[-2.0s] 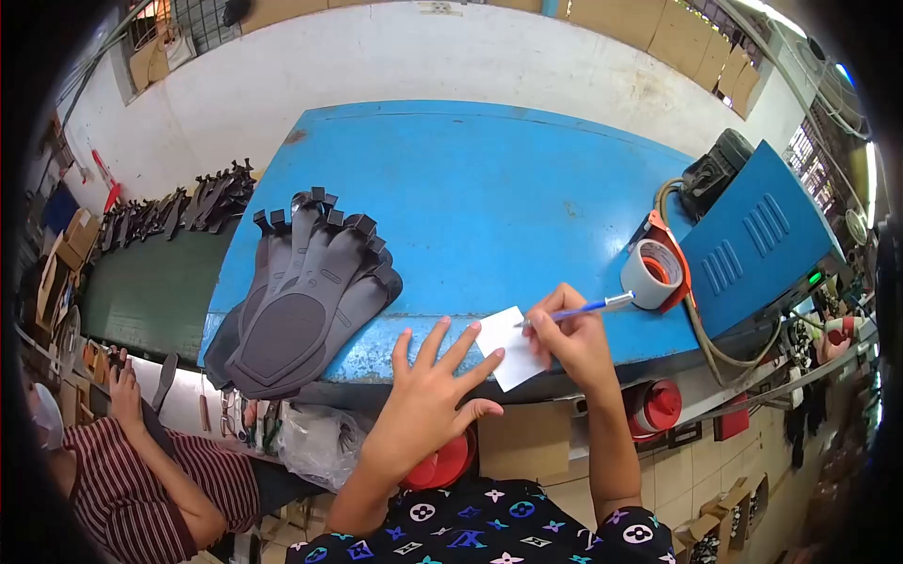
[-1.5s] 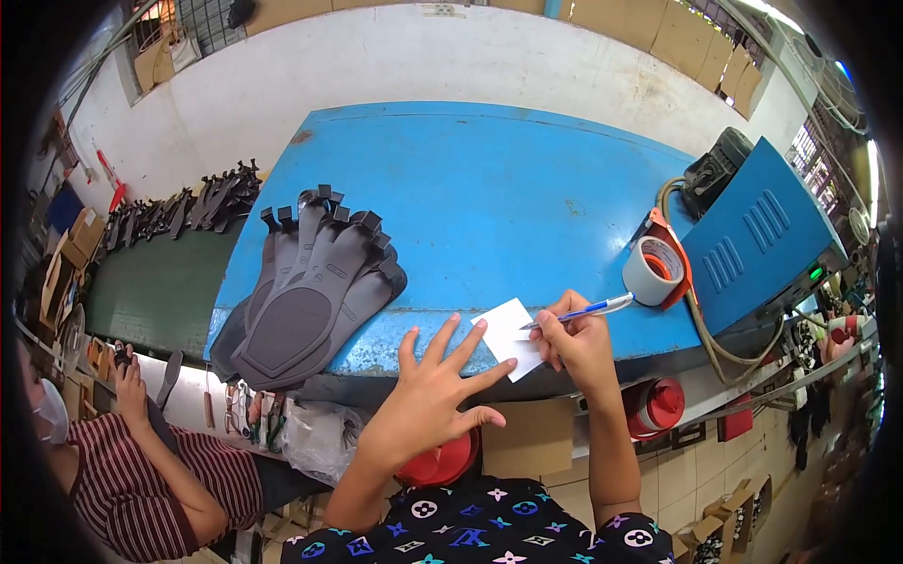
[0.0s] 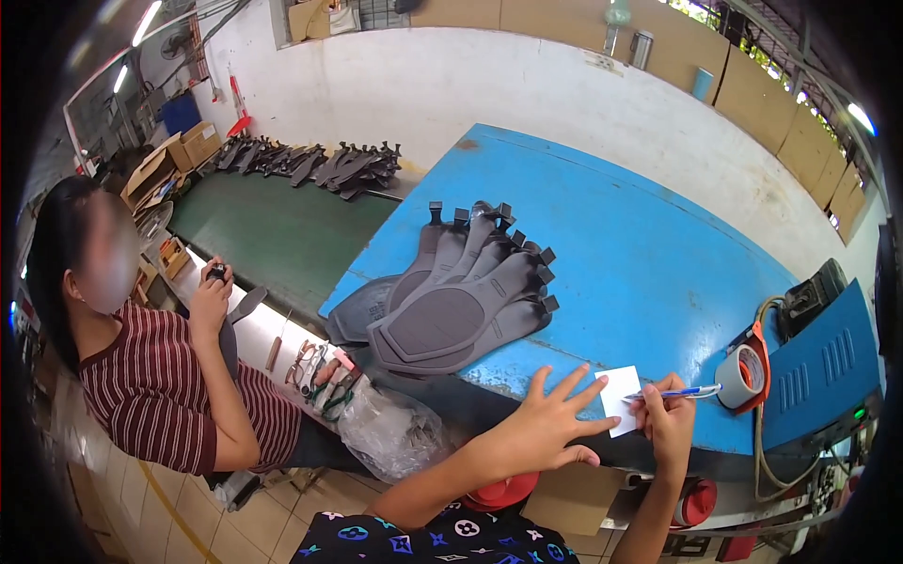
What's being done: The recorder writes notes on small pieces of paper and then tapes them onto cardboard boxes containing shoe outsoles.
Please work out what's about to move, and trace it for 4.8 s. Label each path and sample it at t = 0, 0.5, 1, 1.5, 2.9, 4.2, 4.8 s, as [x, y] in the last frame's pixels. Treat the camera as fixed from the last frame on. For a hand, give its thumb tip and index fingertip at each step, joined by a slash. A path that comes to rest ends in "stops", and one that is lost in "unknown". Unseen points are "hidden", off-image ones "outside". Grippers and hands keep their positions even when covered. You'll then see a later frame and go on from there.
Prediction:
right hand: [649, 384]/[654, 398] [650, 382]/[655, 396] [670, 378]/[672, 390] [669, 375]/[671, 389] [639, 386]/[643, 400] [657, 378]/[656, 391] [643, 397]/[645, 409]

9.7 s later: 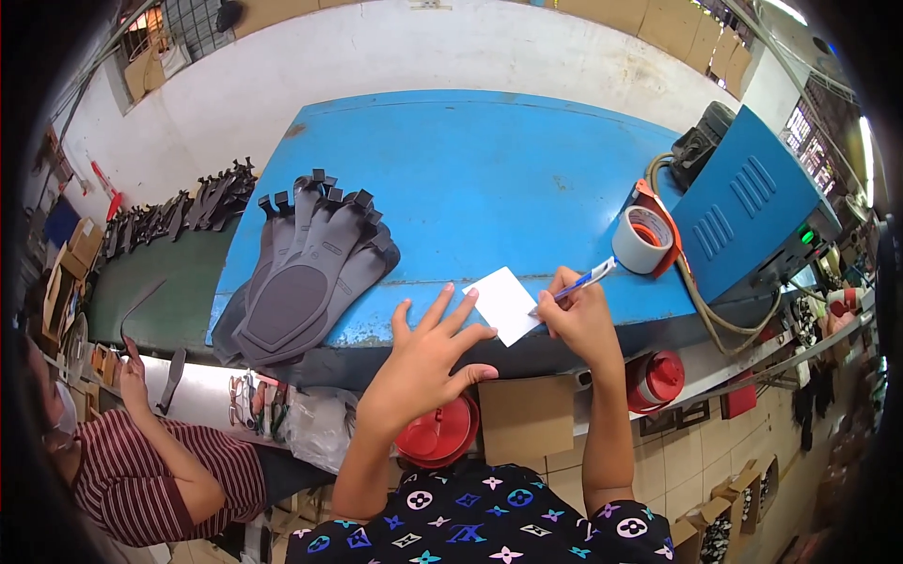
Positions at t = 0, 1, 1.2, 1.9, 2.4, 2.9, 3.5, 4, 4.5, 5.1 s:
small white paper note: [505, 306] [427, 513] [414, 535] outside outside outside outside [163, 522] [91, 472] [75, 428]
blue and white pen: [576, 286] [501, 301] [483, 313] hidden hidden hidden hidden hidden hidden hidden
left hand: [494, 373]/[487, 336] [413, 513]/[418, 514] [400, 538]/[406, 529] outside outside outside outside unknown
right hand: [540, 294]/[552, 307] [508, 317]/[484, 315] [487, 329]/[459, 321] [389, 366]/[392, 357] [372, 367]/[365, 354] [255, 524]/[270, 524] outside [163, 523]/[171, 525] [87, 465]/[91, 469] [75, 433]/[78, 435]

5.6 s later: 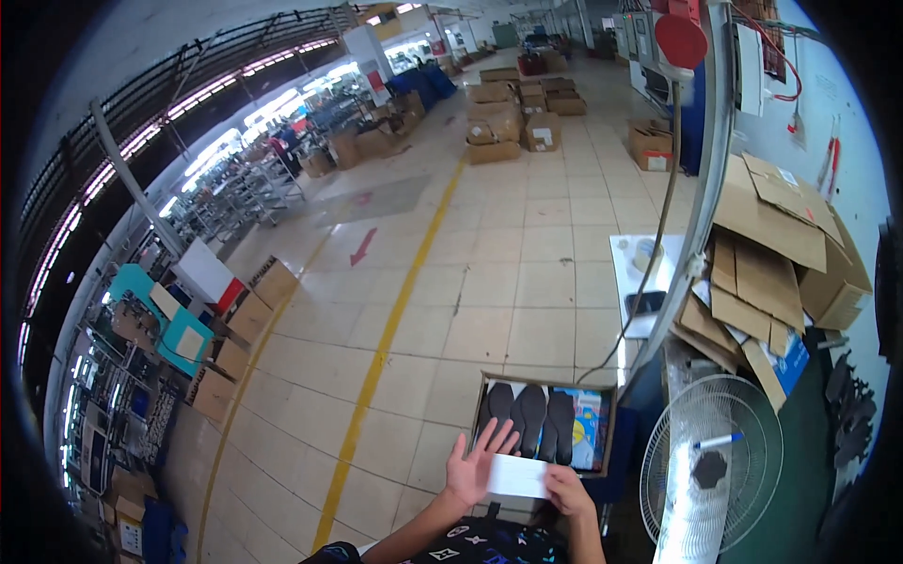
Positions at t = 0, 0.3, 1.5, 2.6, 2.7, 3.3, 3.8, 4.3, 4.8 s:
small white paper note: [518, 477] [524, 439] [480, 431] [553, 462] [569, 449] [570, 424] [565, 432] [551, 463] [459, 537]
left hand: [460, 433]/[497, 419] [472, 401]/[507, 388] [527, 409]/[546, 436] [504, 390]/[522, 403] [479, 387]/[498, 396] [415, 447]/[429, 454] [456, 404]/[466, 409] [522, 367]/[527, 370] [638, 269]/[648, 257]
right hand: [542, 479]/[538, 483] [562, 439]/[562, 443] [480, 462]/[482, 466] [556, 471]/[551, 477] [564, 459]/[558, 467] [570, 436]/[566, 443] [571, 441]/[565, 448] [549, 476]/[545, 478] [448, 546]/[457, 542]

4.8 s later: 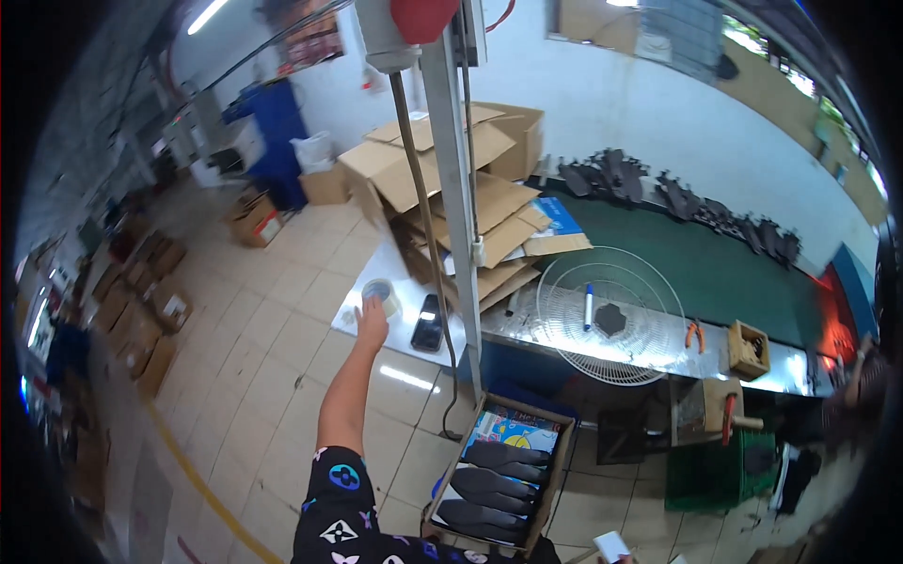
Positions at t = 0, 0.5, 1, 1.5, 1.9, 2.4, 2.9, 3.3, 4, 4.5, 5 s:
small white paper note: [611, 547] outside [556, 542] outside outside outside outside outside outside outside outside
roll of clear tape: [378, 296] [379, 332] outside outside outside outside outside outside outside outside outside
left hand: [383, 319]/[378, 302] [381, 357]/[380, 350] [436, 561]/outside outside outside outside outside outside outside outside outside
right hand: [623, 553]/[616, 548] outside outside/[530, 544] outside outside outside outside outside outside outside outside

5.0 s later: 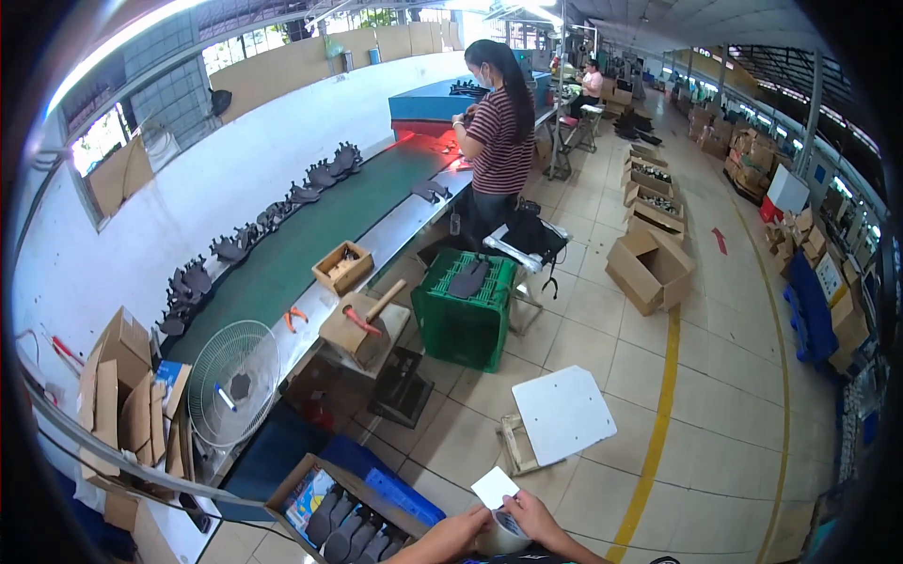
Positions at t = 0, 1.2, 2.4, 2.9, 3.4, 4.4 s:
small white paper note: [495, 488] [473, 211] [489, 177] [483, 179] [456, 201] [407, 433]
roll of clear tape: [504, 532] [430, 227] hidden hidden [400, 242] [389, 498]
green-handled scissors: hidden hidden [485, 156] [484, 156] [424, 184] [286, 340]
left hand: [482, 533]/[485, 525] [423, 242]/[424, 228] [384, 235]/[385, 235] [392, 260]/[391, 257] [400, 250]/[398, 242] [388, 535]/[390, 531]
right hand: [504, 499]/[502, 503] [478, 215]/[478, 219] [483, 160]/[484, 162] [479, 160]/[480, 159] [435, 187]/[435, 182] [385, 469]/[355, 488]

